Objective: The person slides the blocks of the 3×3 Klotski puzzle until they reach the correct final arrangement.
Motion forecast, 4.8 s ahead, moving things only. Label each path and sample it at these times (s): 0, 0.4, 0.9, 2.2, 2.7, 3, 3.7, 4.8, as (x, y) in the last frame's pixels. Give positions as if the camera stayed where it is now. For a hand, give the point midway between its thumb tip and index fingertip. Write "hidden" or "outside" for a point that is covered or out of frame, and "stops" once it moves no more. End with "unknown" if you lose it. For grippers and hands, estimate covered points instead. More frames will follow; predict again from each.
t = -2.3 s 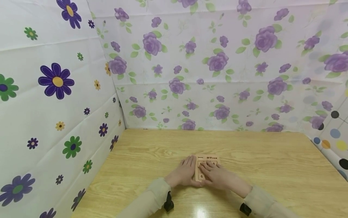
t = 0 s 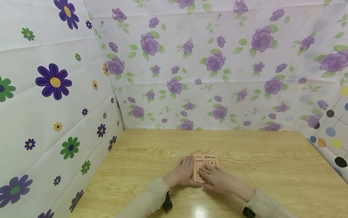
right hand: (198, 176) (200, 174) (202, 168) unknown

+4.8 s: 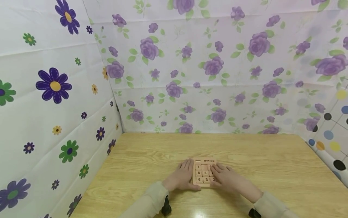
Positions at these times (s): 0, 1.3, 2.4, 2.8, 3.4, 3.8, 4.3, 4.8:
right hand: (208, 173) (202, 174) (209, 181) (208, 178) (207, 174) (207, 174) (208, 178) (209, 184)

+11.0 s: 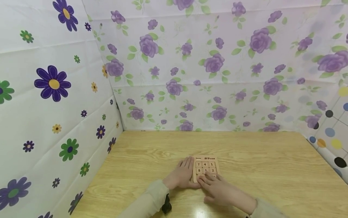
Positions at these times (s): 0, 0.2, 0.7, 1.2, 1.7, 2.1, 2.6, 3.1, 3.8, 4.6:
wooden number tile 8: (199, 170) (199, 170) (199, 170) (199, 170) (199, 170) (199, 170) (199, 171) (199, 173) (199, 177) (199, 177)
right hand: (198, 188) (199, 188) (201, 188) (205, 188) (202, 186) (198, 181) (196, 178) (196, 180) (197, 186) (197, 185)

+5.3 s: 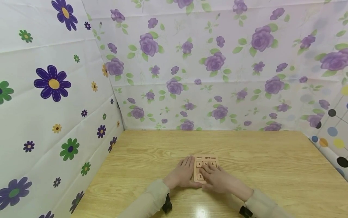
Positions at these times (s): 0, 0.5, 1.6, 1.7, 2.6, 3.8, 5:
right hand: (198, 176) (196, 171) (196, 175) (196, 175) (197, 178) (203, 171) (198, 170)

